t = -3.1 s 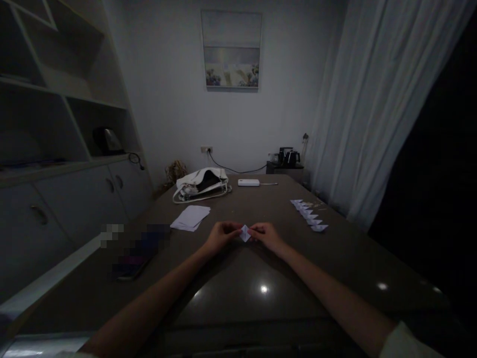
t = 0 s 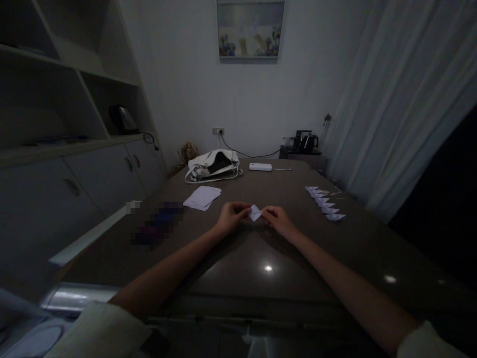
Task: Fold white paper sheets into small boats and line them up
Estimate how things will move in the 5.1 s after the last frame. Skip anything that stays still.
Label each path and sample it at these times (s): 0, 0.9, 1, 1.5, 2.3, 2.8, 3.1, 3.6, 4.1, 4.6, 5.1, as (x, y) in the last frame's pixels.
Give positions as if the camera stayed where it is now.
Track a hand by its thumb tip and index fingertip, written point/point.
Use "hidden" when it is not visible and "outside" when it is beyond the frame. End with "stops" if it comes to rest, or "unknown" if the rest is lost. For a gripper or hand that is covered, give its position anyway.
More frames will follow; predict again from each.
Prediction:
left hand: (253, 210)/(253, 207) (256, 211)/(250, 220) (256, 211)/(251, 219) (257, 211)/(251, 219) (259, 220)/(262, 206) (258, 217)/(262, 208) (259, 216)/(262, 213) (261, 214)/(260, 221) (262, 216)/(259, 223) (260, 215)/(259, 221) (262, 215)/(254, 226)
right hand: (260, 211)/(260, 218) (259, 212)/(262, 220) (259, 212)/(262, 220) (258, 212)/(259, 222) (259, 210)/(257, 216) (258, 216)/(259, 205) (258, 214)/(259, 209) stops

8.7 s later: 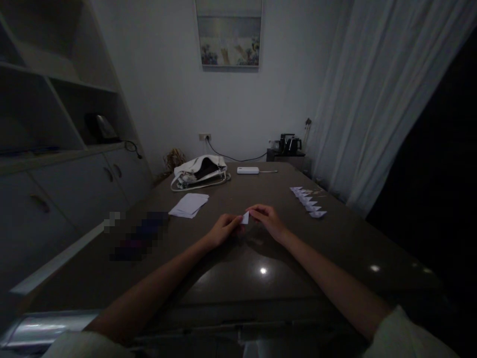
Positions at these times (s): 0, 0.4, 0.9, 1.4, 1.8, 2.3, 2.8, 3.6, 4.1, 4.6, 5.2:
small folded white paper: (245, 218) (246, 218) (246, 225) (244, 227) (245, 228) (246, 226) (245, 217) stops
left hand: (243, 216)/(242, 232) (244, 217)/(243, 234) (249, 221)/(244, 232) (249, 221)/(243, 232) (249, 221)/(244, 233) (249, 220)/(245, 233) (245, 216)/(240, 230) (245, 217)/(243, 222) (245, 218)/(248, 216) stops
right hand: (250, 211)/(247, 212) (250, 211)/(247, 213) (246, 215)/(244, 219) (245, 216)/(246, 220) (246, 216)/(247, 221) (246, 217)/(247, 221) (243, 220)/(246, 226) (245, 220)/(249, 227) (245, 220)/(245, 225) (245, 217)/(245, 224) (246, 216)/(248, 223)

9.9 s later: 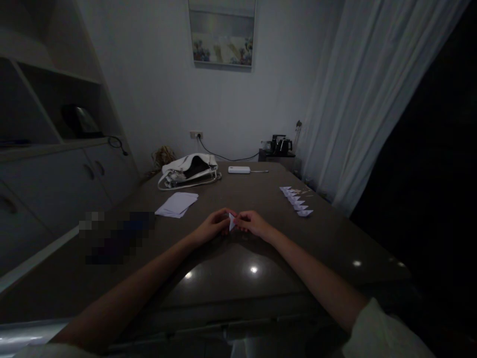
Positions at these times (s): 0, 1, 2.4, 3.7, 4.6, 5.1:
left hand: (234, 220)/(236, 217) (235, 224)/(233, 208) (234, 226)/(234, 215) (230, 222)/(235, 222) (233, 219)/(232, 221) (235, 226)/(231, 229)
right hand: (233, 220)/(236, 226) (236, 212)/(235, 216) (232, 220)/(231, 217) (232, 224)/(234, 213) (229, 227)/(235, 234) (232, 232)/(234, 235)

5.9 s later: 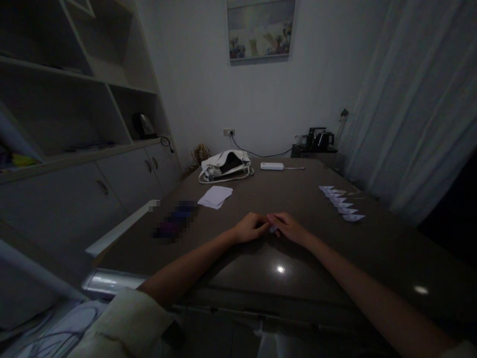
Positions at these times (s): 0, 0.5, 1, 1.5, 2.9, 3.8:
right hand: (267, 216)/(271, 229) (270, 211)/(271, 228) (268, 212)/(276, 230) (267, 216)/(268, 236) (266, 223)/(265, 240) (265, 222)/(265, 239)

